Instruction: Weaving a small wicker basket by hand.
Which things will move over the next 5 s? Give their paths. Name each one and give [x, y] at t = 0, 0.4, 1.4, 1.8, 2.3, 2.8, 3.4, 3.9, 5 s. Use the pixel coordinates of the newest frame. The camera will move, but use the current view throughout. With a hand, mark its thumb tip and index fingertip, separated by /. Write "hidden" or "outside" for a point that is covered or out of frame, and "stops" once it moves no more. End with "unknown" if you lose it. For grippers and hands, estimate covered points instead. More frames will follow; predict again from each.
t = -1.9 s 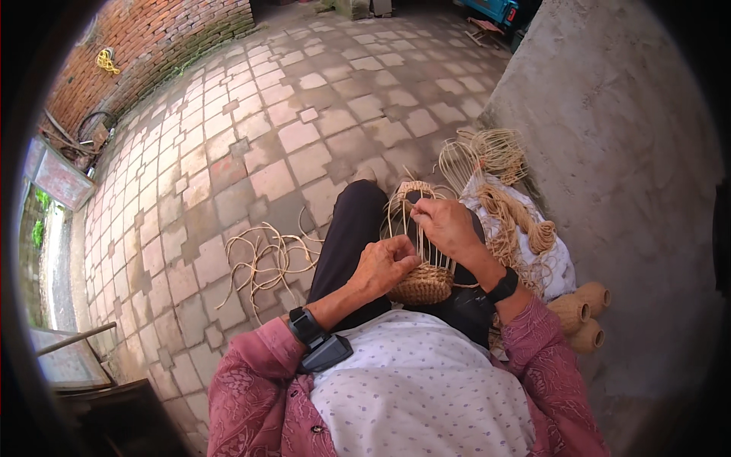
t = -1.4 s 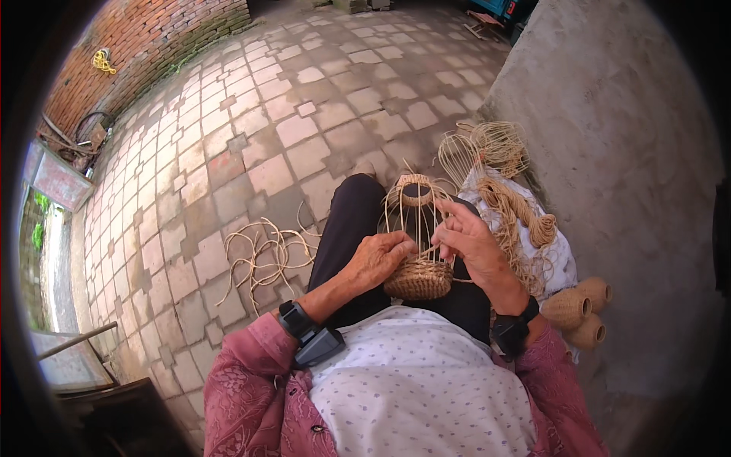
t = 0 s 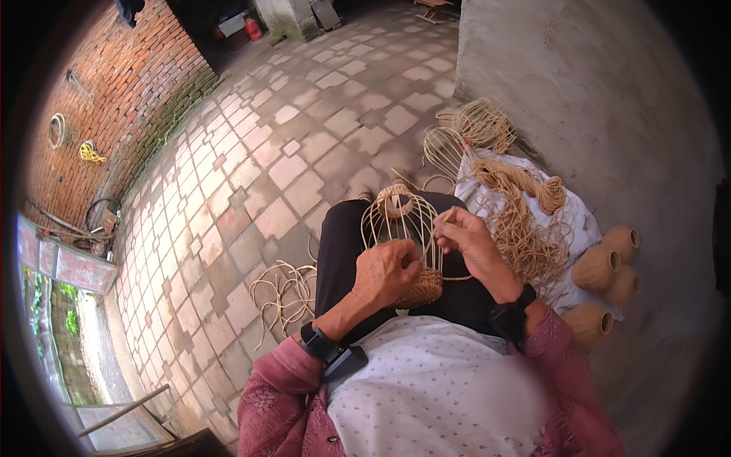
long tan weaving cord: [441, 236] [403, 224] [434, 270] [416, 241] [430, 270] [426, 260] [427, 258] [434, 239] [397, 210]
left hand: [418, 265]/[411, 262] [418, 281]/[405, 261] [401, 269]/[401, 262] [416, 270]/[413, 265] [424, 288]/[414, 267] [403, 273]/[393, 261] [414, 262]/[425, 249] [387, 266]/[383, 271] [392, 270]/[387, 278]
right hand: [439, 220]/[437, 224] [408, 233]/[407, 228] [432, 268]/[436, 271] [419, 240]/[422, 237] [435, 268]/[436, 262] [425, 262]/[436, 263] [427, 262]/[436, 263] [436, 243]/[426, 243] [389, 243]/[388, 234]

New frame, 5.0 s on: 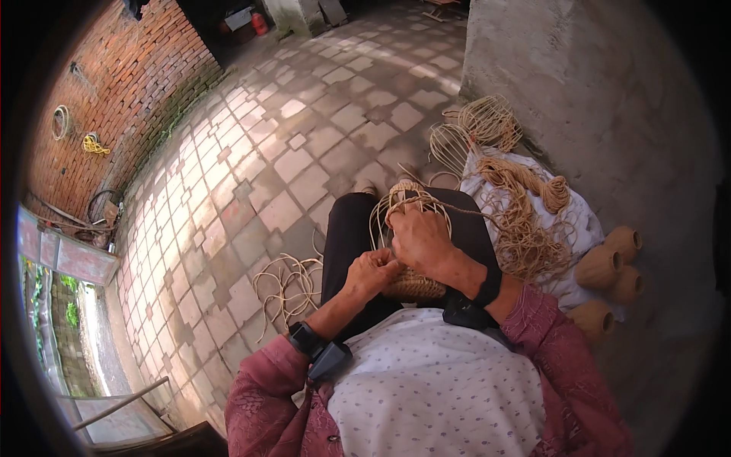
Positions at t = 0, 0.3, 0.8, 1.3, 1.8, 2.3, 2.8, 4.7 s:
long tan weaving cord: [405, 202] [411, 208] [438, 232] [479, 251] [419, 217] [442, 250] [474, 231] [464, 268]
left hand: [398, 263]/[393, 271] [402, 262]/[396, 272] [402, 262]/[394, 274] [424, 261]/[420, 257] [417, 255]/[417, 247] [419, 276]/[407, 259] [431, 261]/[428, 256] [421, 272]/[419, 273]
right hand: [397, 236]/[395, 227] [404, 237]/[406, 228] [447, 247]/[438, 236] [489, 238]/[478, 246] [421, 226]/[421, 226] [450, 251]/[444, 246] [477, 226]/[475, 231] [462, 236]/[477, 231]

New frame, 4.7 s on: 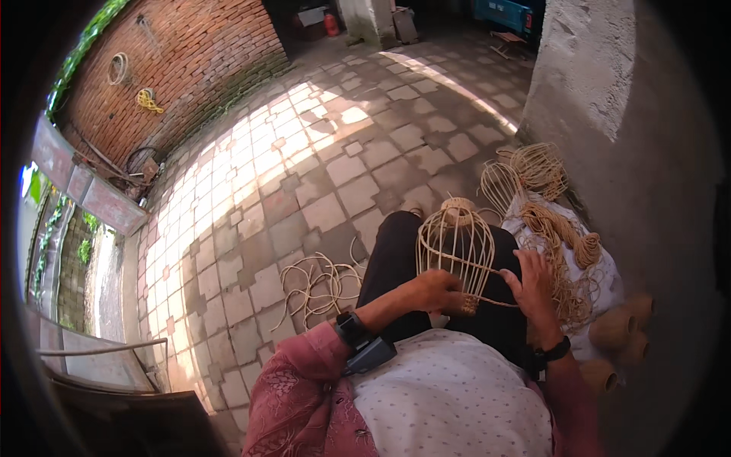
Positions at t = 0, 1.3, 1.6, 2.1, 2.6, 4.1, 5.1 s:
long tan weaving cord: [499, 303] [516, 265] [505, 282] [507, 276] [491, 255] [470, 235] [508, 302]
left hand: [460, 297]/[457, 298] [464, 301]/[457, 297] [461, 303]/[454, 300] [438, 293]/[440, 289] [448, 268]/[446, 267] [471, 300]/[466, 274] [462, 294]/[458, 278]
right hand: [504, 272]/[518, 271] [544, 276]/[555, 263] [512, 288]/[520, 289] [605, 303]/[602, 312] [500, 249]/[488, 249] [469, 245]/[470, 241] [543, 272]/[553, 257]

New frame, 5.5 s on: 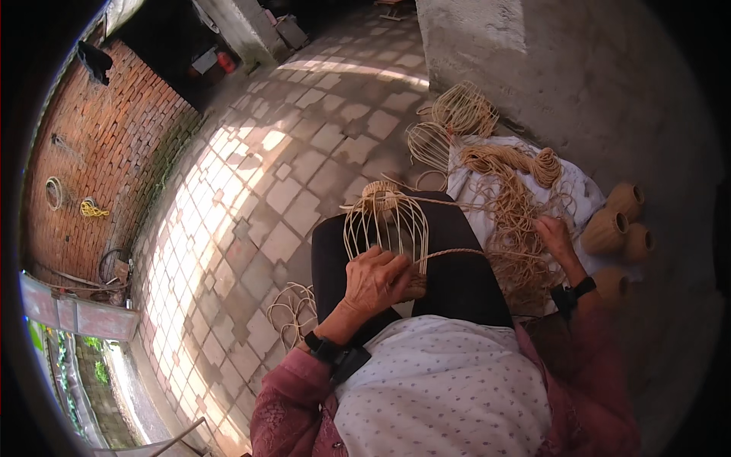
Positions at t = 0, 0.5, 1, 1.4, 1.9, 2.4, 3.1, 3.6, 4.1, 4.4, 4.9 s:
long tan weaving cord: [471, 251] [470, 247] [407, 208] [431, 244] [424, 216] [390, 222] [473, 266] [418, 223] [462, 255] [428, 214] [401, 210]
left hand: [408, 270]/[402, 268] [395, 263]/[389, 262] [405, 270]/[392, 267] [402, 267]/[391, 256] [403, 254]/[407, 245] [376, 258]/[376, 253] [375, 250]/[373, 240] [397, 252]/[401, 244] [382, 259]/[378, 261] [390, 259]/[382, 268] [393, 263]/[381, 270]
right hand: [536, 223]/[539, 230] [524, 252]/[519, 266] [392, 229]/[396, 229] [435, 252]/[437, 250] [418, 214]/[421, 215] [402, 226]/[405, 217] [566, 253]/[567, 251] [428, 229]/[435, 227] [528, 239]/[526, 251] [430, 214]/[418, 222] [398, 240]/[396, 234]

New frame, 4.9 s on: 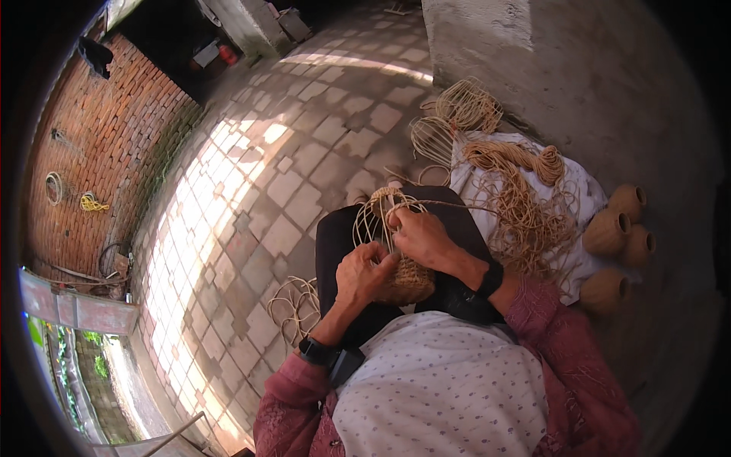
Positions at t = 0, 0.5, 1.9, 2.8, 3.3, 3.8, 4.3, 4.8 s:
long tan weaving cord: [404, 206] [443, 220] [414, 192] [424, 234] [445, 235] [434, 224] [441, 234] [432, 201]
left hand: [396, 259]/[382, 266] [402, 241]/[402, 237] [375, 252]/[379, 249] [395, 264]/[395, 259] [397, 260]/[392, 249] [396, 257]/[396, 257] [391, 259]/[400, 258] [398, 258]/[400, 256]
right hand: [401, 235]/[399, 230] [446, 213]/[448, 212] [418, 197]/[426, 183] [431, 234]/[438, 244] [439, 267]/[438, 270] [416, 259]/[409, 255] [419, 264]/[423, 262] [418, 214]/[414, 218]

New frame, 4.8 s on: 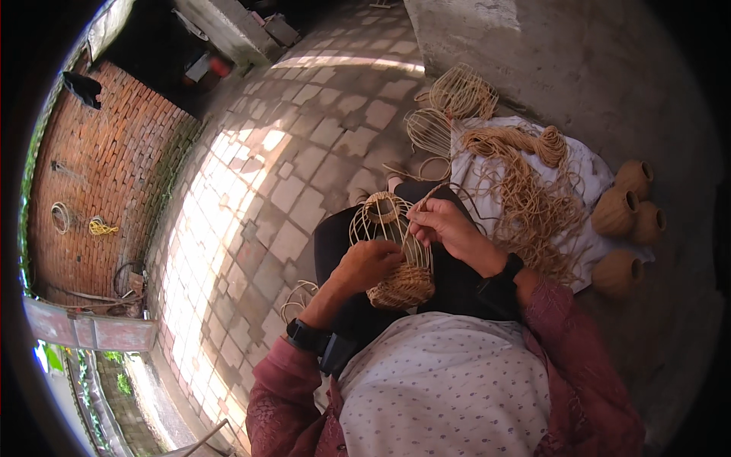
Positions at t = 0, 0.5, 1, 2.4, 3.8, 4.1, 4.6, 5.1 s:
long tan weaving cord: [427, 198] [415, 196] [466, 234] [356, 181] [401, 164] [273, 233] [418, 174] [568, 112]
left hand: [397, 258]/[399, 256] [397, 258]/[393, 256] [392, 269]/[387, 255] [334, 185]/[325, 177] [282, 188]/[299, 195] [213, 305]/[216, 301] [275, 344]/[271, 342] [268, 218]/[268, 218]
right hand: [413, 213]/[410, 217] [405, 227]/[405, 225] [485, 251]/[473, 239] [525, 230]/[529, 228] [516, 161]/[515, 164] [548, 200]/[548, 204] [507, 234]/[508, 232] [582, 117]/[568, 128]

